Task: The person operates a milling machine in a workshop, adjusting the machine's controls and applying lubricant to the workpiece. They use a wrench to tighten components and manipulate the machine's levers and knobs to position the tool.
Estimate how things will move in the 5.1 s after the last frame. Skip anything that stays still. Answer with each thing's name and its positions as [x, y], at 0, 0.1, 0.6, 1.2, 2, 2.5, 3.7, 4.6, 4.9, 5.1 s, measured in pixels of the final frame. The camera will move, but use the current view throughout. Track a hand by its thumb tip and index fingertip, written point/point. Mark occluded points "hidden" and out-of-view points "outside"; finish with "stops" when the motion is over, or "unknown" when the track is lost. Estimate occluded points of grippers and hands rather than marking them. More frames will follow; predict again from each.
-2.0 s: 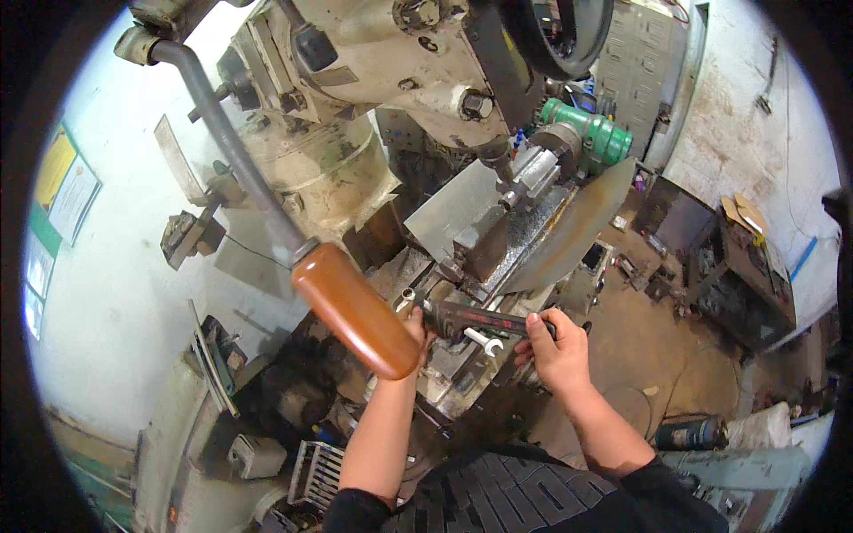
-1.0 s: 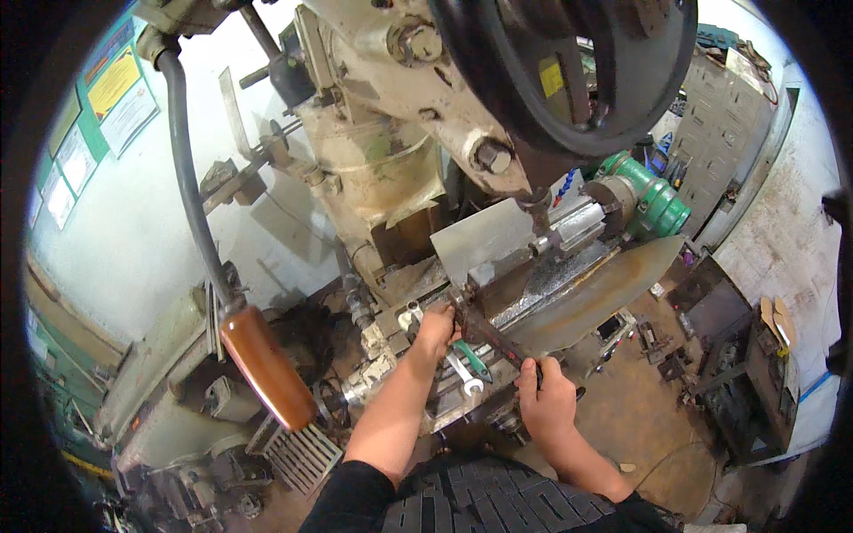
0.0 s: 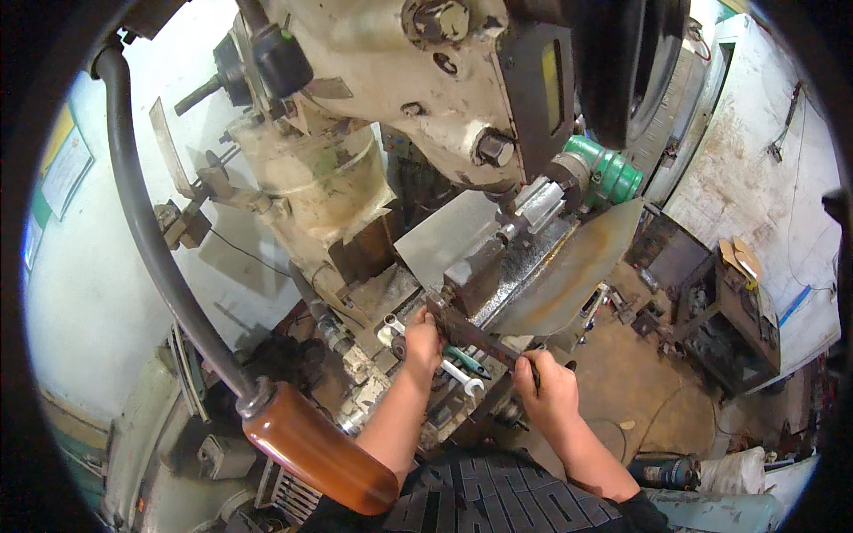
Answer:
dark red pipe wrench: [482, 341] [485, 338] [465, 312] [411, 278] [414, 373] [442, 385] stops
metal tailstock screw knob: [435, 301] [435, 301] [438, 303] [437, 308] [438, 302] [428, 302] [404, 294] [428, 294] stops
left hand: [429, 311]/[433, 303] [429, 311]/[434, 303] [434, 314]/[444, 309] [436, 319]/[443, 316] [372, 311]/[363, 305] [443, 313]/[425, 291] [406, 286]/[400, 287] [442, 297]/[434, 294] [438, 294]/[431, 292] [421, 288]/[417, 285]
right hand: [518, 361]/[527, 363] [521, 354]/[530, 359] [530, 275]/[518, 309] [360, 199]/[371, 206] [453, 394]/[448, 410] [515, 422]/[507, 432] [629, 494]/[623, 498] [620, 497]/[616, 501] stops

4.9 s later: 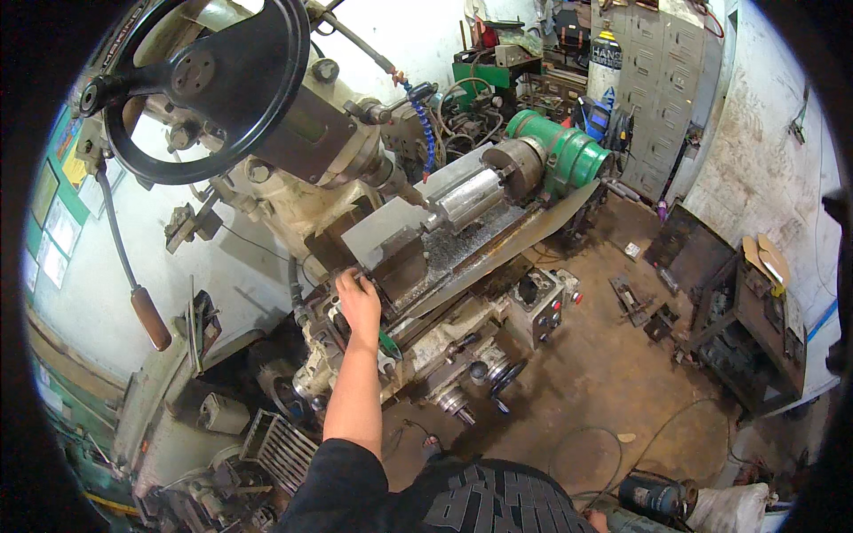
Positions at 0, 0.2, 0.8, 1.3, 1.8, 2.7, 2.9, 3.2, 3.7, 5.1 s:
metal tailstock screw knob: [357, 278] [355, 278] [356, 278] [391, 296] stops
two-handled dividing head crank: [614, 185] [614, 185] [614, 185] [614, 185] [614, 185] [609, 207] [604, 207] [604, 196] [607, 192] [614, 177]
left hand: [362, 278]/[357, 276] [351, 273]/[350, 270] [340, 269]/[354, 279] [325, 273]/[319, 275] [587, 309]/[586, 304] [619, 206]/[618, 216] [620, 207]/[615, 217] [620, 209]/[616, 222] [620, 210]/[617, 222] [618, 201]/[620, 208]
right hand: [588, 509]/[582, 512] [586, 511]/[582, 514] [585, 516]/[579, 519] [603, 523]/[597, 525] [628, 432]/[624, 431] [654, 196]/[648, 197] [605, 122]/[598, 127] [533, 100]/[526, 107] [499, 109]/[498, 123] [606, 202]/[607, 215]

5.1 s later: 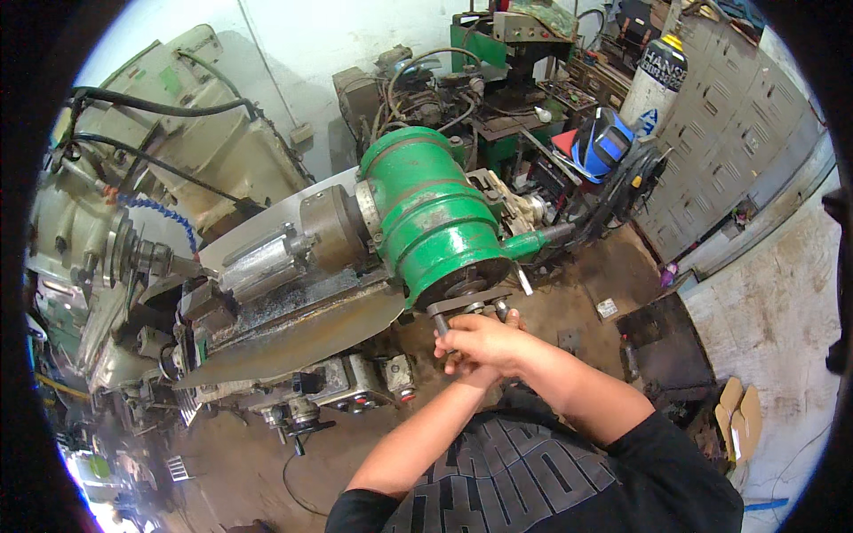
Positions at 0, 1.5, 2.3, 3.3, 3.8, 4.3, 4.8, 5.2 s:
left hand: [514, 311]/[517, 319] [472, 319]/[468, 328] [486, 330]/[487, 341] [499, 319]/[499, 337] [503, 317]/[503, 329] [501, 316]/[502, 331] [484, 321]/[486, 334] [452, 337]/[451, 352]
right hand: [435, 335]/[438, 348] [474, 331]/[476, 328] [517, 213]/[523, 213] [510, 214]/[519, 215] [508, 217]/[517, 215] [507, 217]/[515, 216] [508, 217]/[515, 217] [516, 210]/[520, 212]

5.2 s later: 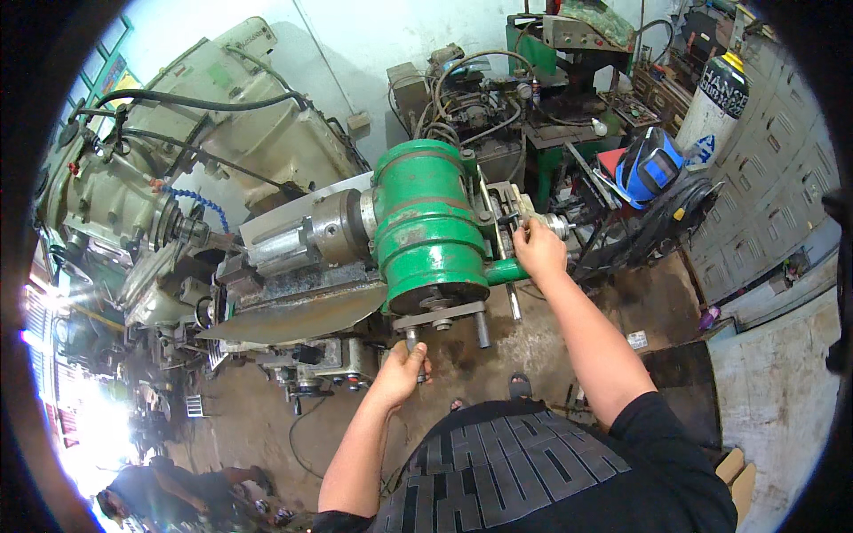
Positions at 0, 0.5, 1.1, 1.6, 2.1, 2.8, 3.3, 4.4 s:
two-handled dividing head crank: [441, 316] [435, 316] [453, 313] [458, 315] [461, 313] [447, 314] [437, 314] [450, 301]
left hand: [427, 342]/[426, 355] [451, 338]/[435, 345] [462, 374]/[441, 332] [445, 362]/[438, 343] [434, 323]/[449, 320] [427, 322]/[426, 314] [464, 331]/[424, 305] [481, 318]/[426, 293]
right hand: [522, 227]/[530, 229] [488, 326]/[475, 331] [476, 328]/[459, 334] [480, 329]/[485, 307] [471, 334]/[465, 315] [492, 186]/[483, 184] [438, 136]/[448, 150] [329, 134]/[337, 134]

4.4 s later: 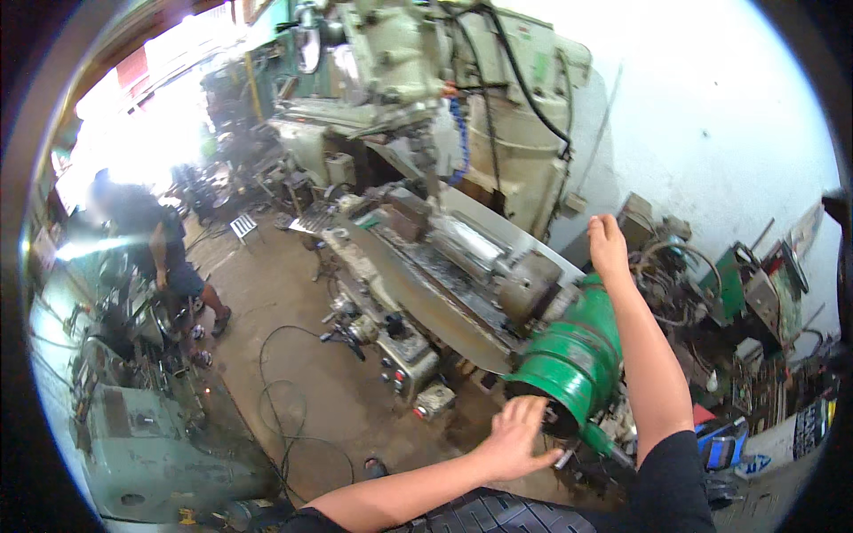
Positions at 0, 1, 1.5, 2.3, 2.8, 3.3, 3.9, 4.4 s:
metal tailstock screw knob: [357, 195] [357, 195] [357, 195] [390, 198] [391, 200] [396, 205] [395, 202] [391, 197]
quill lock lever with black grip: hidden [443, 99] [452, 120] [465, 136] [505, 155] [521, 161] stops
left hand: [556, 449]/[542, 397] [265, 469]/[267, 476] [253, 299]/[255, 297] [394, 225]/[398, 223] [401, 226]/[413, 212] [399, 230]/[412, 217] [405, 226]/[411, 215] [400, 218]/[408, 203]
right hand: [594, 219]/[593, 223] [408, 95]/[423, 100] [400, 101]/[414, 112] [397, 100]/[404, 112] [401, 99]/[411, 110] stops

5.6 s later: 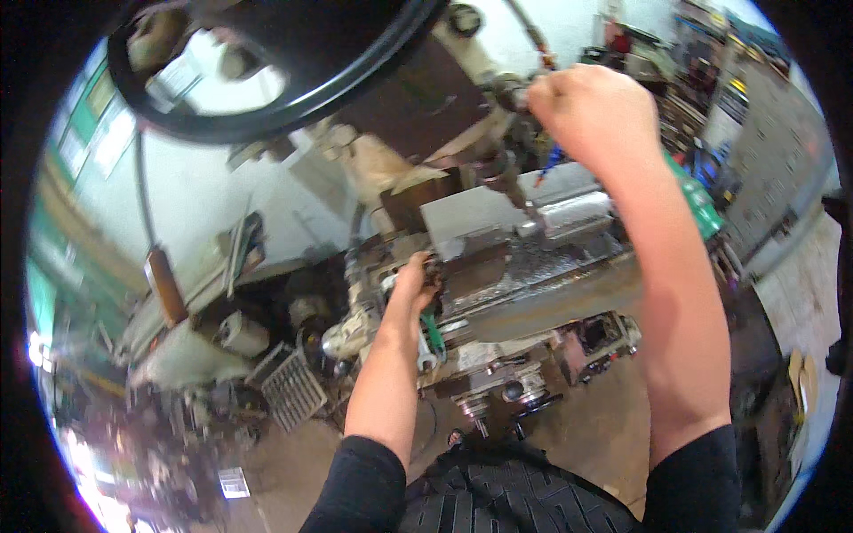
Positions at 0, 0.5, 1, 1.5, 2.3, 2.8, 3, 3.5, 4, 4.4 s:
dark red pipe wrench: hidden [389, 330] [386, 333] [396, 326] [444, 292] [443, 309] [449, 321] [430, 310] [442, 304] [448, 321]
quill lock lever with black grip: [541, 99] [555, 97] [622, 109] stops
left hand: [424, 251]/[429, 258] [410, 363]/[382, 368] [405, 384]/[401, 383] [357, 302]/[360, 277] [425, 268]/[436, 255] [418, 268]/[432, 255] [412, 264]/[430, 253] [407, 271]/[418, 256] [418, 267]/[431, 257] [408, 261]/[426, 253]
right hand: [543, 93]/[554, 101] [549, 80]/[560, 84] [383, 360]/[405, 362] [394, 353]/[407, 357] [439, 329]/[449, 325] [449, 366]/[457, 326] [460, 375]/[466, 337] [429, 356]/[436, 325] [442, 345]/[447, 317] [457, 363]/[466, 337]

